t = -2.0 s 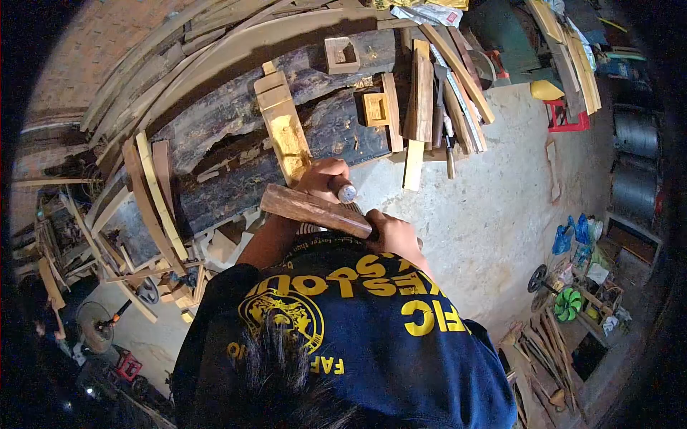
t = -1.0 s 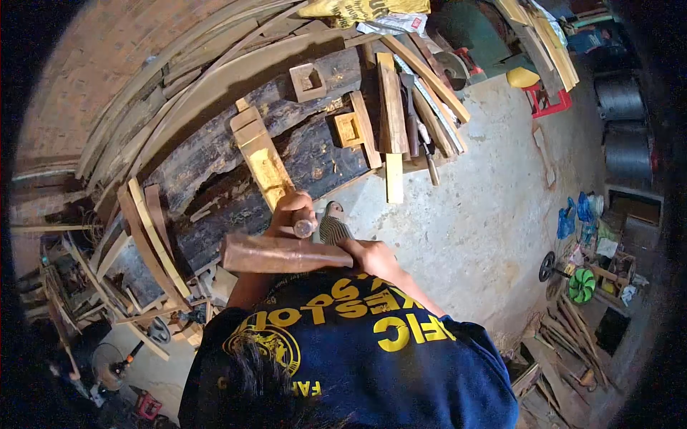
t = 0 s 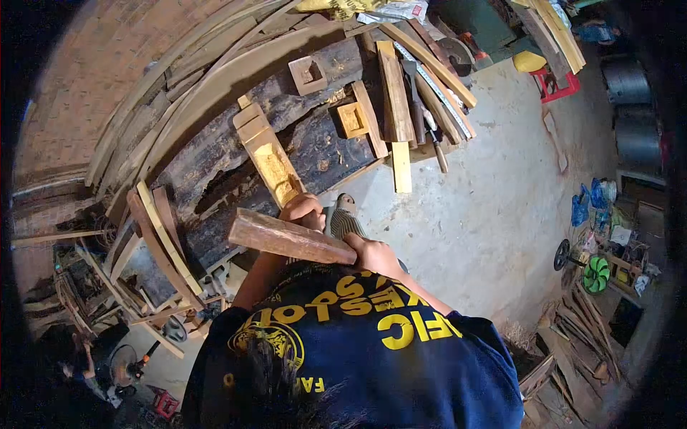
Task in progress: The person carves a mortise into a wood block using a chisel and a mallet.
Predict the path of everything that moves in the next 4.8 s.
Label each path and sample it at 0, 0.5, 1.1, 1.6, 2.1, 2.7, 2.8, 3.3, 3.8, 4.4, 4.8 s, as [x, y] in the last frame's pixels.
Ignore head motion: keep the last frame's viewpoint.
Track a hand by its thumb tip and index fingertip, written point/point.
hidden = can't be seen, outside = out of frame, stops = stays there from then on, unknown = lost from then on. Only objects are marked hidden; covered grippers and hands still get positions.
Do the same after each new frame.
wooden club mallet: [292, 239] [299, 227] [304, 222] [305, 223] [309, 223] [356, 221] [368, 220] [383, 207] [386, 203] [409, 198] [485, 256]
wood-handled chisel: [308, 219] hidden hidden hidden hidden hidden hidden [313, 220] [315, 221] [315, 202] [316, 202]
left hand: [321, 213]/[311, 216] [340, 225]/[330, 219] [341, 218]/[330, 216] [344, 222]/[333, 219] [344, 221]/[332, 218] [348, 222]/[350, 206] [345, 230]/[347, 217] [338, 225]/[327, 224] [336, 239]/[332, 234] [331, 211]/[323, 204] [336, 209]/[327, 200]
right hand: [347, 263]/[346, 241] [352, 256]/[352, 238] [355, 256]/[357, 233] [354, 261]/[357, 236] [353, 259]/[357, 238] [367, 261]/[376, 241] [368, 261]/[378, 244] [377, 259]/[385, 239] [378, 252]/[388, 249] [386, 252]/[394, 244] [385, 261]/[397, 250]

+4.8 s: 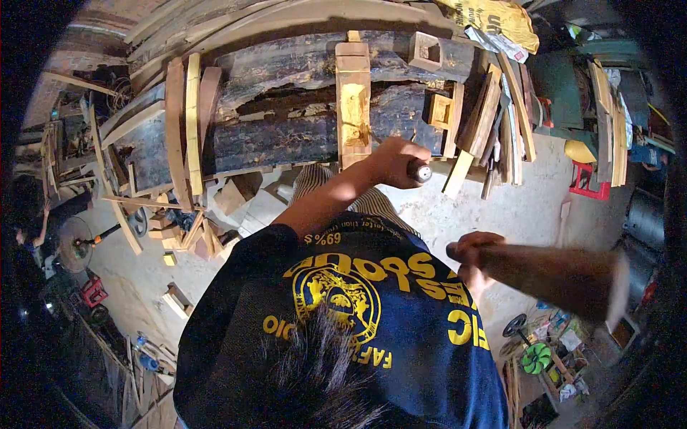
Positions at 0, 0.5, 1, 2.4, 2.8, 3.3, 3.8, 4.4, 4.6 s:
wooden club mallet: [542, 273] [543, 229] [493, 173] [426, 192] [426, 198] [430, 200] [428, 186] [403, 108] [402, 99]
wood-handled chisel: [406, 162] [410, 160] [407, 162] [364, 130] [369, 125] [370, 123] [366, 131] [335, 114] [341, 115]
left hand: [421, 178]/[418, 166] [426, 182]/[422, 170] [421, 181]/[422, 170] [358, 143]/[360, 132] [365, 131]/[371, 123] [365, 129]/[366, 123] [368, 141]/[369, 121] [348, 123]/[328, 98] [341, 121]/[333, 104]
right hand: [461, 245]/[474, 240] [461, 229]/[468, 230] [438, 227]/[445, 226] [419, 240]/[429, 242] [417, 244]/[427, 248] [420, 244]/[429, 248] [419, 230]/[429, 236] [398, 141]/[416, 146] [380, 134]/[399, 122]

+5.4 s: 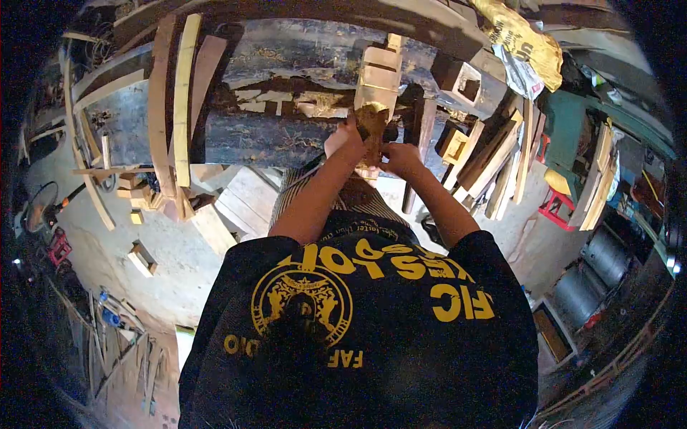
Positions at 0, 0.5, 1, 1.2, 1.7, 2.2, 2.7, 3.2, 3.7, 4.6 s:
wooden club mallet: [422, 145] [422, 145] [422, 145] [422, 145] [422, 145] [422, 145] [422, 145] [420, 143] [421, 156] [419, 174]
wood-handled chisel: [355, 129] [358, 130] [360, 130] [359, 128] [361, 129] [360, 131] [360, 129] [348, 143] [403, 150] [405, 153]
wood block with mortise: [375, 105] [375, 105] [375, 106] [375, 108] [375, 109] [375, 113] [375, 113] [372, 121] stops
left hand: [365, 135]/[347, 114] [377, 144]/[348, 108] [377, 143]/[348, 112] [380, 139]/[352, 112] [381, 140]/[351, 116] [377, 142]/[350, 120] [364, 143]/[348, 120] [378, 140]/[368, 139] [425, 158]/[414, 160] [429, 156]/[419, 158]
right hand: [372, 166]/[380, 155] [378, 167]/[379, 152] [380, 144]/[384, 155] [377, 141]/[379, 150] [375, 144]/[382, 151] [380, 154]/[386, 156] [385, 148]/[378, 157] [401, 193]/[422, 186] [406, 207]/[411, 203] [406, 212]/[410, 207]

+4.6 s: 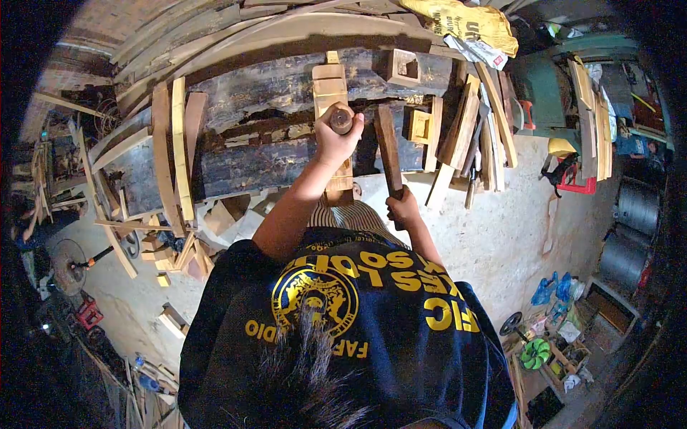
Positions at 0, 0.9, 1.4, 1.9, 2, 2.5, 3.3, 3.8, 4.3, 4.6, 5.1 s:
wooden club mallet: [389, 159] [431, 156] [431, 173] [421, 178] [420, 181] [421, 185] [380, 139] stops
wood-handled chisel: [339, 121] [383, 161] [382, 169] [379, 176] [382, 178] [283, 157] [289, 166] [311, 141] [310, 143] [311, 139] [310, 135]
left hand: [361, 117]/[354, 122] [407, 168]/[402, 157] [400, 173]/[398, 166] [402, 183]/[397, 174] [400, 184]/[397, 176] [264, 148]/[267, 145] [301, 154]/[298, 160] [326, 139]/[305, 139] [328, 137]/[309, 140] [326, 138]/[305, 137] [322, 139]/[310, 137]
right hand: [389, 199]/[394, 195] [431, 232]/[444, 218] [423, 243]/[436, 231] [422, 249]/[436, 240] [415, 247]/[430, 236] [412, 237]/[418, 236] [367, 163]/[373, 149] [349, 164]/[348, 145] [348, 163]/[346, 150] [352, 166]/[357, 160] [387, 171]/[382, 171]

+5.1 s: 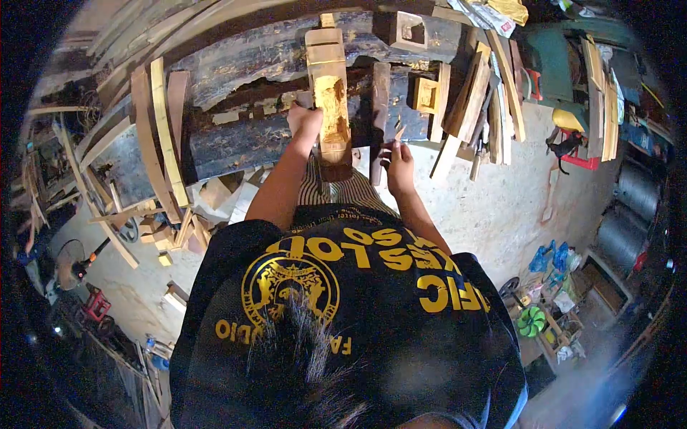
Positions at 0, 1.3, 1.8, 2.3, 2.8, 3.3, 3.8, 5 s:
wooden club mallet: [379, 115] [379, 115] [378, 111] [390, 147] [397, 150] [407, 160] [429, 150] [422, 152]
wood-handled chisel: [305, 105] [312, 138] [299, 108] [335, 95] [377, 135] [389, 141] [383, 144] [374, 169]
small wood chip: [399, 133] [402, 102] stops
left hand: [319, 109]/[305, 108] [323, 148]/[304, 134] [324, 91]/[313, 96] [362, 89]/[351, 95] [400, 132]/[388, 135] [408, 142]/[399, 137] [410, 147]/[400, 143] [394, 180]/[391, 176]
right hand: [391, 144]/[385, 144] [347, 131]/[353, 127] [371, 164]/[385, 154] [396, 195]/[405, 192] [401, 198]/[408, 194] [410, 200]/[415, 193] [434, 216]/[445, 211] [414, 219]/[424, 210]

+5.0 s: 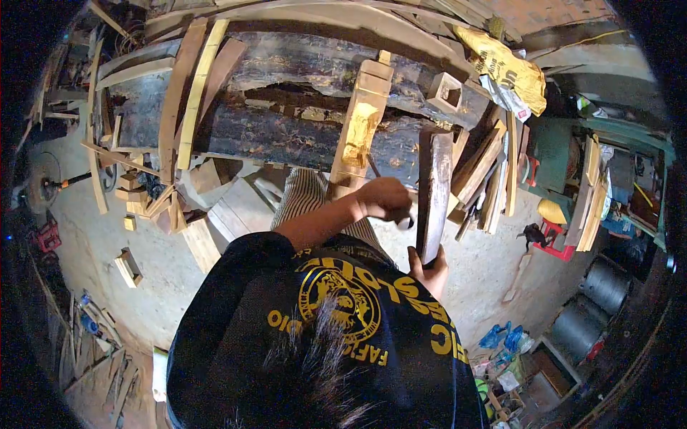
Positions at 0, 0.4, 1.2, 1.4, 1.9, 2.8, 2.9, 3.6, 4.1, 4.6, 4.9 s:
wooden club mallet: [434, 195] [439, 211] [436, 209] [448, 209] [525, 237] [411, 193] [406, 194] [446, 198] [456, 207] [480, 208] [515, 272]
wood-handled chisel: [389, 197] [360, 200] [383, 191] [385, 185] [384, 180] [369, 167] [367, 169] [364, 192] [379, 195] [380, 190] [387, 179]
left hand: [403, 212]/[402, 207] [363, 219]/[366, 216] [395, 208]/[397, 199] [395, 198]/[397, 189] [399, 195]/[398, 184] [405, 198]/[410, 189] [404, 199]/[411, 191] [379, 204]/[376, 197] [391, 212]/[394, 202] [392, 206]/[394, 196] [400, 193]/[401, 179]
right hand: [413, 251]/[423, 246] [411, 258]/[419, 260] [408, 257]/[416, 257] [414, 258]/[426, 254] [438, 271]/[452, 262] [401, 252]/[414, 248] [395, 254]/[412, 246] [405, 249]/[419, 244] [411, 252]/[428, 249] [421, 260]/[440, 250] [423, 262]/[435, 251]

